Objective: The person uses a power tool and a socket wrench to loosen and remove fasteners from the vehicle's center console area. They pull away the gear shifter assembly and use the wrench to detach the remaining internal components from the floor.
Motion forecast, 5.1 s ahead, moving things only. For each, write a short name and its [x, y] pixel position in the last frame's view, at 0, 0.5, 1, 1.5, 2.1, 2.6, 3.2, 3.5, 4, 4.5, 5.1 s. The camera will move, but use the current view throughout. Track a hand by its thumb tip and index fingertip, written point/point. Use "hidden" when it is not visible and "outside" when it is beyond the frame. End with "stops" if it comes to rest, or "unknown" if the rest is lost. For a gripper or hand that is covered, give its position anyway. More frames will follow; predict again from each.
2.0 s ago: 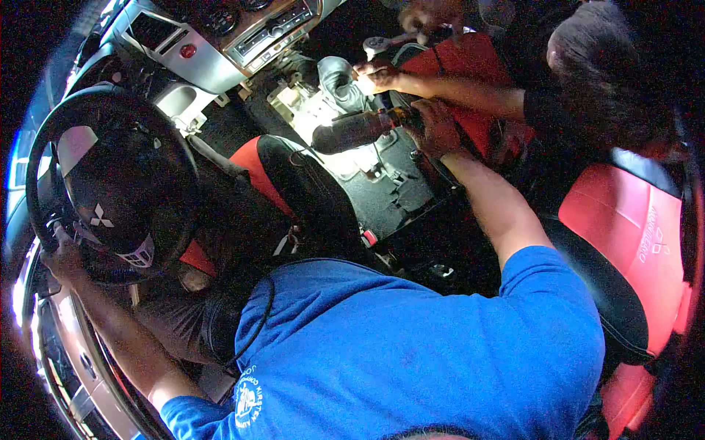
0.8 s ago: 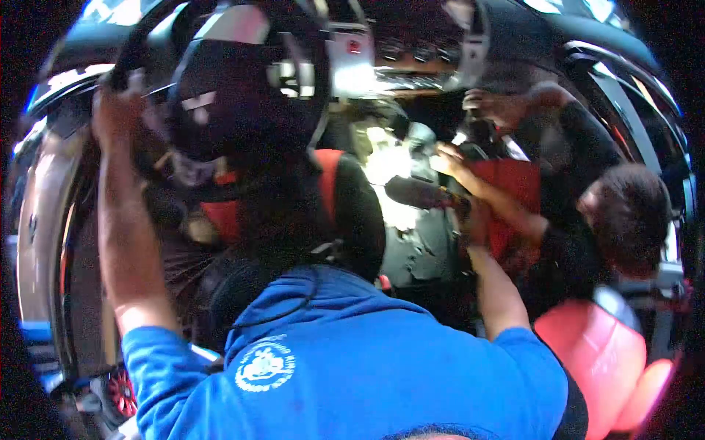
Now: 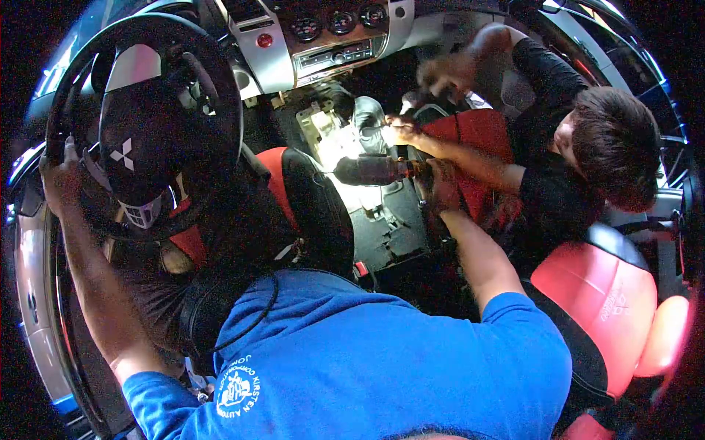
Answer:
left hand: [70, 139]/[54, 153] [70, 138]/[52, 152] [69, 139]/[51, 154] [69, 139]/[55, 152] [66, 143]/[52, 153] [66, 141]/[58, 149] [67, 141]/[57, 148] [67, 140]/[56, 149] [67, 142]/[53, 157] [65, 161]/[56, 151] [57, 160]/[48, 154]

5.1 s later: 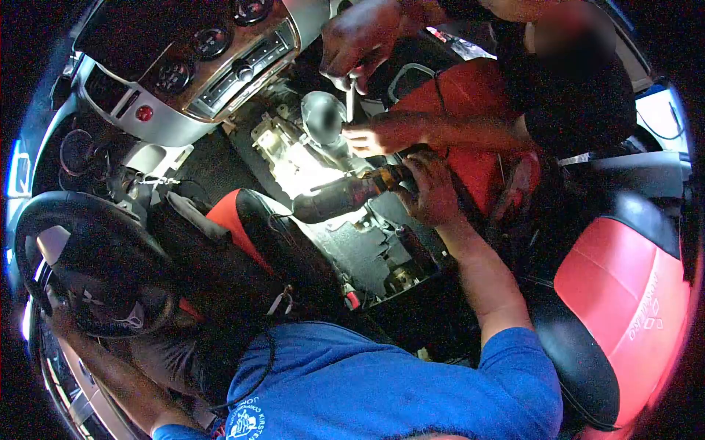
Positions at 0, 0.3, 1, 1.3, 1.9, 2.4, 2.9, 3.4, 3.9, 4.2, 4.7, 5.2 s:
left hand: [56, 287]/[47, 285] [54, 286]/[48, 287] [47, 283]/[38, 286] [262, 171]/[272, 148] [317, 132]/[321, 129] [298, 117]/[296, 111] [303, 120]/[300, 113] [297, 120]/[298, 113] [295, 121]/[295, 118] [291, 121]/[297, 118] [286, 124]/[292, 117] [256, 106]/[252, 93]

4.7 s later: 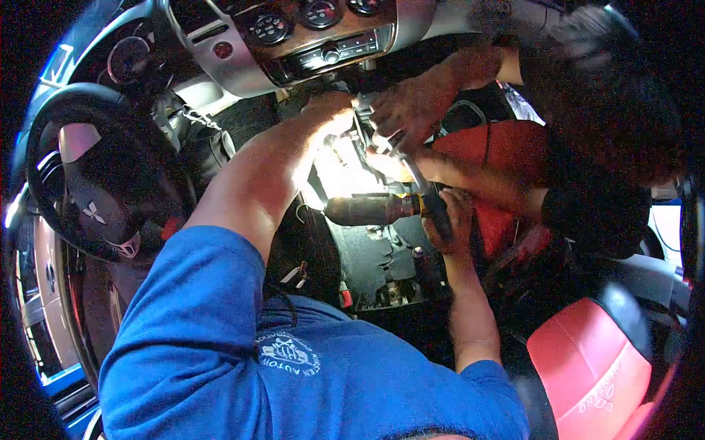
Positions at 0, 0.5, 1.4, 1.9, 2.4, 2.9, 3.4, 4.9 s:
left hand: [345, 117]/[352, 111] [348, 97]/[346, 82] [143, 87]/[134, 82] stops

